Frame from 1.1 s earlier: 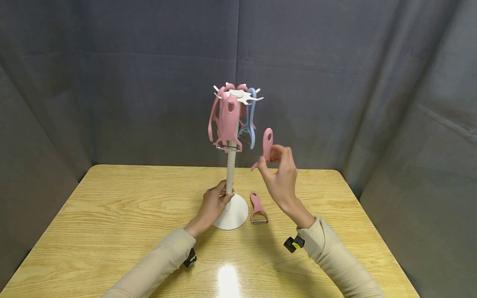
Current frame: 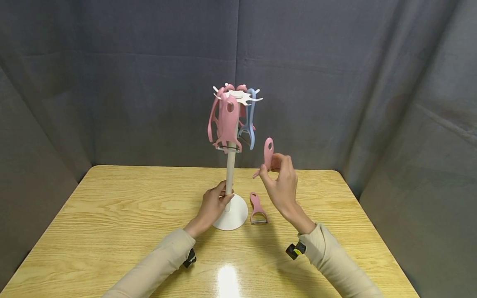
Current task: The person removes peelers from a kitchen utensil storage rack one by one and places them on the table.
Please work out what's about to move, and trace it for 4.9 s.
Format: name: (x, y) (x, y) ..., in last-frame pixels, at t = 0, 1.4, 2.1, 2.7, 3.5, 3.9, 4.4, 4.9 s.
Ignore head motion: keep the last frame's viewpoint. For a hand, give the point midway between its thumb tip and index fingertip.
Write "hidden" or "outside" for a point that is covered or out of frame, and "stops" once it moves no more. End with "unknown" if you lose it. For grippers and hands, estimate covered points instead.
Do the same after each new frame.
pink peeler: (268, 159) (269, 167) (270, 173) (271, 178) (271, 189) (274, 193) (274, 196) (275, 201)
right hand: (266, 161) (268, 168) (269, 173) (270, 178) (270, 190) (272, 192) (273, 195) (275, 199)

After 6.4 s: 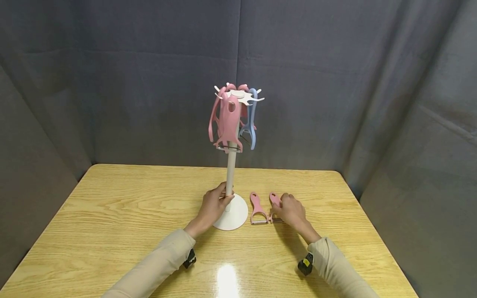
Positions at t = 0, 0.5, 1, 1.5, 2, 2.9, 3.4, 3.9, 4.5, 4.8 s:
right hand: (276, 201) (276, 194) (272, 193) (272, 189) (271, 186) (270, 182) (271, 176) (272, 171) (272, 165) (270, 160)

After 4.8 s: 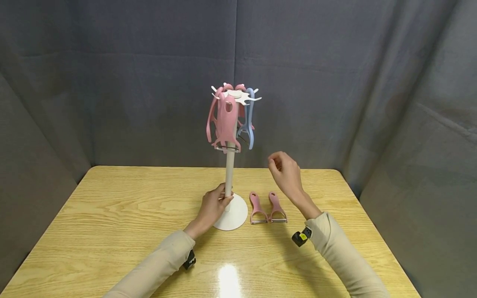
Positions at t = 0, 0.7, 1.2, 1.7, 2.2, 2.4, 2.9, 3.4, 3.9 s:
right hand: (269, 159) (266, 153) (265, 149) (264, 146) (263, 145) (263, 143) (262, 138) (257, 126) (250, 124)

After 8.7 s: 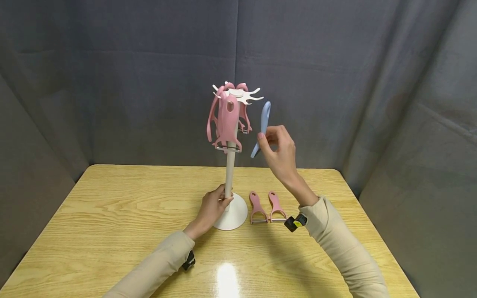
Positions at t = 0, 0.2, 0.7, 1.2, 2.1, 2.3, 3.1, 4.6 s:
blue peeler: (264, 130) (265, 132) (266, 137) (266, 142) (267, 151) (267, 152) (270, 160) (280, 175)
right hand: (261, 136) (263, 138) (263, 142) (263, 147) (265, 155) (265, 156) (268, 163) (278, 176)

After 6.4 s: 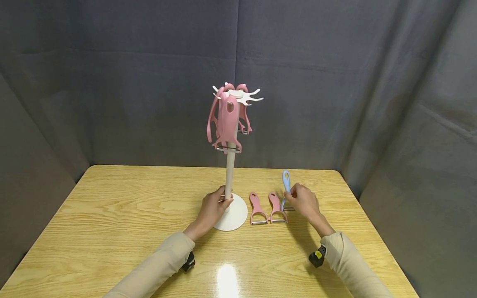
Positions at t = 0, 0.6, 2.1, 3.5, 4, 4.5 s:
blue peeler: (288, 190) (292, 196) (293, 206) stops
right hand: (286, 192) (291, 197) (291, 205) (292, 201) (291, 199) (291, 197)

